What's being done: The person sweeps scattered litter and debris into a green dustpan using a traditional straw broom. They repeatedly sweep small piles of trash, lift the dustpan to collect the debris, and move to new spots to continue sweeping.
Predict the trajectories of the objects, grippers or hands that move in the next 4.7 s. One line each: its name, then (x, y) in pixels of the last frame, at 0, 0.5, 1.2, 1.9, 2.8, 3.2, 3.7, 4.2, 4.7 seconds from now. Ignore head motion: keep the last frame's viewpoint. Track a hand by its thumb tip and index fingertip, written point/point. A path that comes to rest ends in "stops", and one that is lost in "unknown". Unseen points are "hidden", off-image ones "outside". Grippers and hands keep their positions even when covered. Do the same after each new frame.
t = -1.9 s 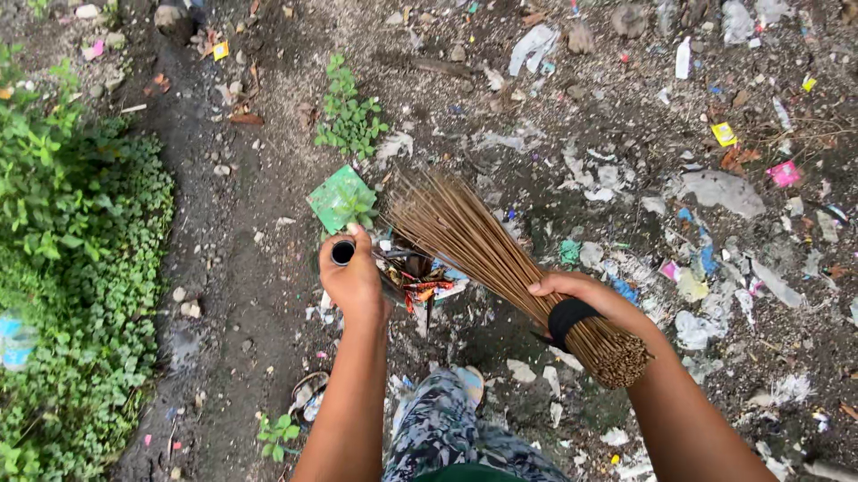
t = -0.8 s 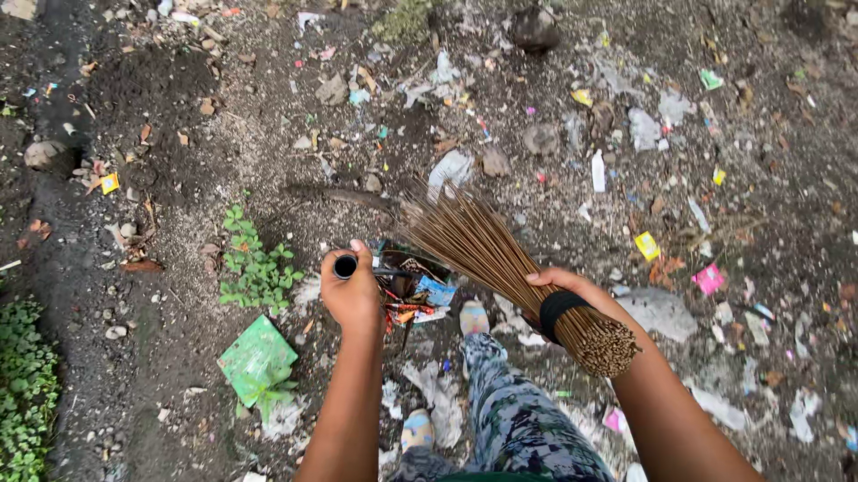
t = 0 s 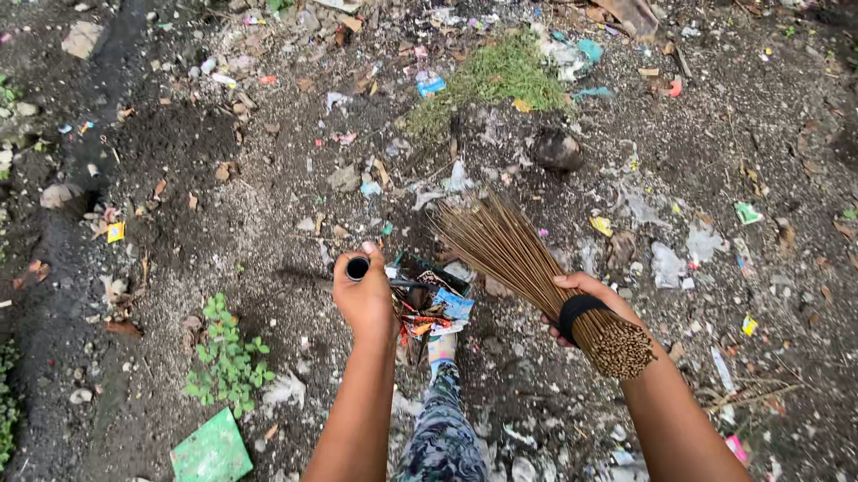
straw broom: (536, 278) (507, 148) (564, 17) (596, 70) (598, 53) outside (563, 14) (462, 123) (308, 393)
green long-handled dustpan: (424, 297) (420, 160) (473, 7) (491, 33) outside outside outside (323, 214) outside
orange and purple wrapper: hidden hidden hidden (493, 107) (465, 137) stops
green and white wrapper: hidden hidden hidden (461, 133) (467, 103) (461, 102) (461, 102) (461, 102) hidden
left hand: (372, 248)/(373, 268) (371, 116)/(370, 133) outside (545, 65)/(527, 77) (506, 91)/(486, 75) (502, 66)/(484, 55) (479, 70)/(473, 76) (401, 247)/(397, 247) outside
right hand: (556, 279)/(543, 302) (523, 143)/(515, 169) (585, 9)/(572, 38) (608, 72)/(600, 94) (607, 54)/(600, 78) (599, 20)/(596, 22) (575, 17)/(551, 33) (487, 147)/(464, 151) (361, 385)/(318, 383)

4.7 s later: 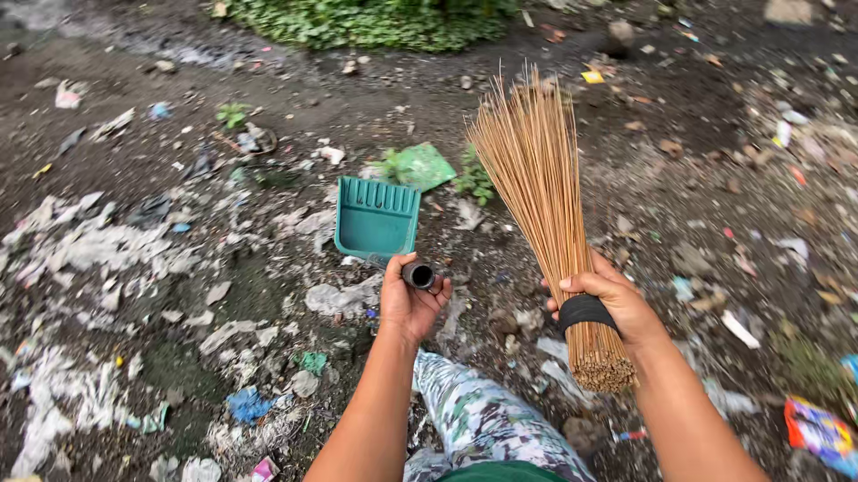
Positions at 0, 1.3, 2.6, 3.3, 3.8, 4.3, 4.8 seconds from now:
straw broom: (558, 234) (148, 80) (202, 50) (194, 47) (173, 74) (144, 59) (97, 28)
green long-handled dustpan: (377, 218) (13, 112) (131, 96) (127, 84) (107, 64) (113, 65) (94, 79)
left hand: (410, 255)/(418, 266) (58, 146)/(67, 152) (125, 95)/(126, 96) (108, 88)/(115, 92) (80, 48)/(96, 68) (94, 40)/(107, 62) (69, 67)/(83, 89)
right hand: (569, 283)/(560, 244) (165, 64)/(161, 91) (209, 41)/(231, 51) (196, 48)/(214, 58) (170, 86)/(177, 91) (135, 72)/(145, 78) (96, 20)/(122, 33)

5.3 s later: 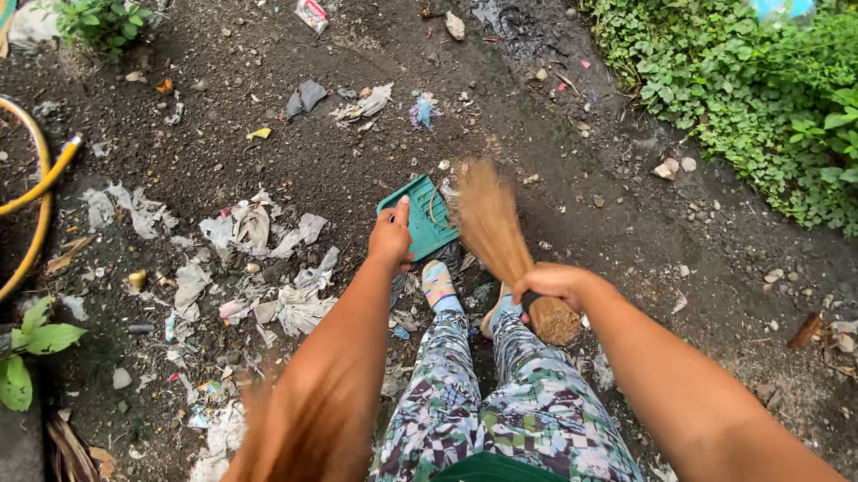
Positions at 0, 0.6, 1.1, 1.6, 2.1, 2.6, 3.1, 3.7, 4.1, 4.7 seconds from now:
straw broom: (507, 248) (577, 214) (544, 265) (485, 224) (460, 242) (472, 55) outside outside outside outside
green long-handled dustpan: (421, 217) (418, 215) (397, 214) (410, 216) (353, 200) (292, 109) outside outside outside outside
thin curved twig: (432, 209) (424, 218) (420, 214) (418, 212) (351, 159) (273, 97) outside (298, 24) (291, 62) (264, 1)
crumpled grey plastic scrap: (450, 198) (439, 188) (430, 186) (422, 185) (351, 141) (282, 98) outside (260, 6) (237, 29) outside
red and white wrapper: (311, 13) (311, 13) (311, 13) (311, 13) (311, 13) (311, 13) (311, 13) (311, 13) (311, 13) outside
left hand: (406, 200)/(398, 214) (410, 205)/(399, 217) (410, 221)/(413, 228) (411, 231)/(411, 231) (392, 270)/(400, 264) (350, 210)/(363, 192) (351, 149)/(356, 122) (295, 94)/(297, 92) (258, 59)/(252, 66) outside
right hand: (512, 300)/(514, 296) (602, 276)/(604, 263) (607, 326)/(593, 280) (506, 276)/(509, 277) (538, 320)/(516, 256) (568, 126)/(544, 95) (513, 13)/(516, 16) (419, 0)/(425, 7) outside outside

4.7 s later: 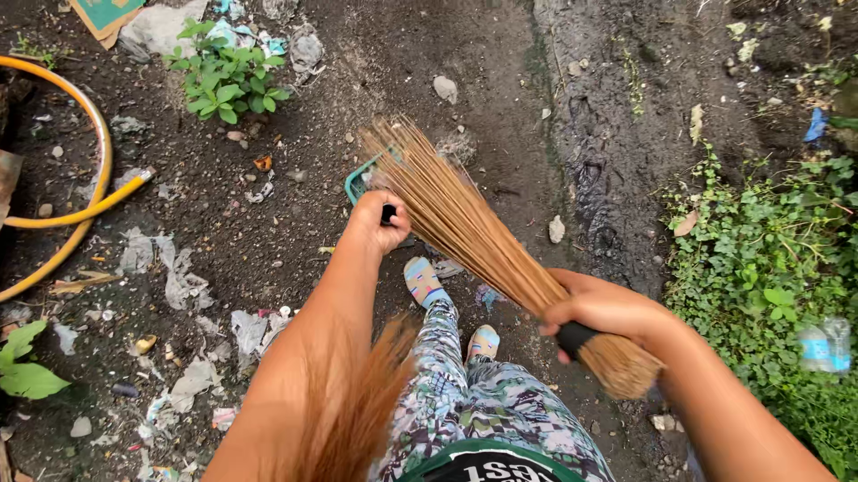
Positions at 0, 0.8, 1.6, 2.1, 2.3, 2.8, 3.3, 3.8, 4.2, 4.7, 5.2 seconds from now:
straw broom: (499, 257) (585, 4) outside outside outside outside outside outside outside outside outside
green long-handled dustpan: (375, 181) outside outside outside outside outside outside outside outside outside outside
thin curved twig: (394, 106) outside outside outside outside hidden hidden hidden hidden hidden hidden
crumpled grey plastic scrap: (375, 139) (381, 8) outside outside outside outside outside outside outside outside outside
red and white wrapper: (414, 104) (375, 9) outside outside outside hidden hidden hidden hidden hidden hidden
left hand: (397, 200)/(391, 201) (382, 95)/(372, 103) outside outside outside outside outside outside outside outside outside
right hand: (542, 325)/(530, 292) (613, 50)/(607, 55) outside outside outside outside outside outside outside outside outside

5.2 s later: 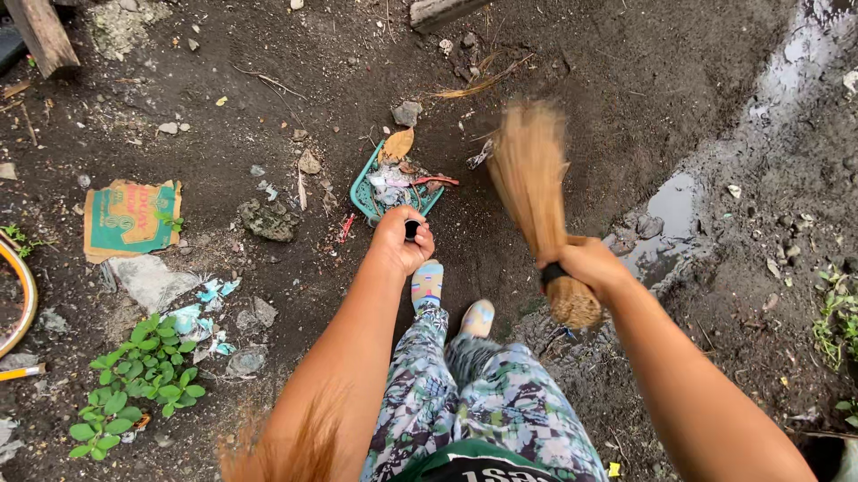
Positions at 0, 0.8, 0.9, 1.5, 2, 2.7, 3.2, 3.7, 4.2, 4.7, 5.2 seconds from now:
straw broom: (543, 214) (543, 195) (569, 190) (561, 135) (563, 30) (566, 121) (542, 79) (534, 50) (462, 77) (488, 38) outside
green long-handled dustpan: (394, 186) (402, 173) (402, 181) (408, 170) (407, 167) (404, 173) (402, 175) (386, 172) (381, 161) (380, 159) (377, 154)
crumpled grey plastic scrap: (389, 185) (400, 178) (400, 179) (403, 172) (402, 170) (398, 173) (396, 173) (380, 171) (377, 161) (375, 155) (371, 148)
dry orange leaf: (397, 146) (397, 146) (381, 124) (406, 128) (406, 128) (406, 128) (384, 115) (326, 139) stops
left hand: (420, 214)/(417, 219) (444, 203)/(439, 208) (443, 206)/(438, 211) (446, 197)/(441, 202) (456, 192)/(451, 196) (452, 190)/(448, 195) (455, 186)/(451, 191) (399, 198)/(393, 205) (395, 181)/(391, 188) (394, 175)/(391, 182) (388, 164)/(384, 170)
right hand: (540, 265)/(540, 254) (585, 240)/(569, 230) (634, 232)/(613, 210) (618, 171)/(598, 137) (582, 76)/(582, 29) (606, 160)/(590, 143) (574, 134)/(569, 105) (613, 89)/(588, 48) (509, 89)/(509, 99) (523, 48)/(525, 61) outside

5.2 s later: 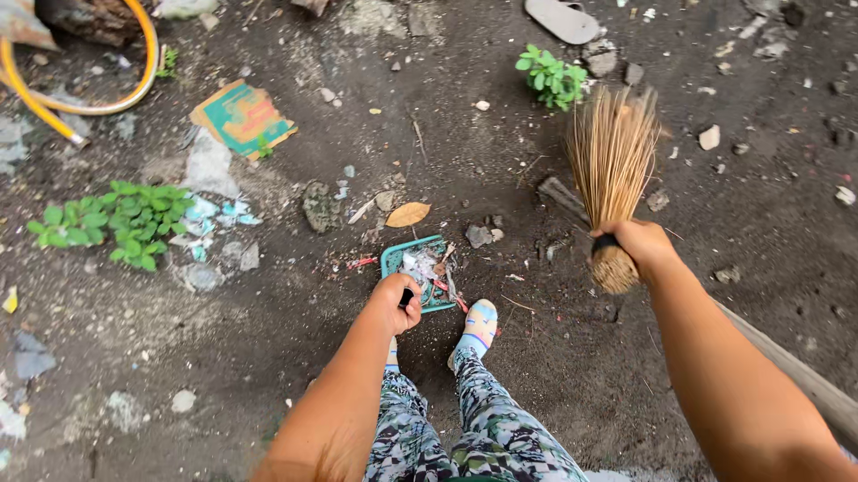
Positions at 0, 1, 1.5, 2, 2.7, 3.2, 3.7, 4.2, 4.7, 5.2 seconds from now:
straw broom: (613, 187) (536, 227) (489, 223) (499, 249) (464, 354) (447, 402) (318, 404) (207, 453) (376, 367) (311, 382)
green long-handled dustpan: (420, 274) (409, 280) (366, 292) (335, 319) (265, 348) (258, 350) (256, 353) (256, 351) (230, 366) (218, 368)
crumpled grey plastic scrap: (420, 266) (406, 275) (364, 291) (331, 321) (262, 345) (257, 343) (255, 348) (238, 361) (222, 374) (228, 366)
dry orange leaf: (408, 214) (408, 214) (408, 214) (408, 214) (311, 294) (290, 307) (318, 286) (294, 290) (270, 294) (264, 301)
thin red plastic strip: (452, 293) (448, 294) (441, 292) (441, 292) (441, 292) (441, 292) (402, 304) (364, 316) (326, 327) (323, 326)
left hand: (418, 288)/(412, 288) (392, 302)/(385, 305) (352, 334)/(349, 340) (303, 362)/(301, 371) (249, 378)/(245, 383) (267, 364)/(263, 362) (250, 371)/(245, 376) (256, 380)/(252, 385) (213, 399)/(210, 406) (230, 380)/(226, 384)
right hand: (594, 230)/(595, 232) (577, 257)/(579, 246) (504, 270)/(499, 253) (536, 285)/(534, 266) (456, 405)/(472, 389) (483, 453)/(489, 450) (305, 432)/(308, 434) (203, 459)/(213, 460) (391, 383)/(401, 378) (338, 431)/(354, 404)

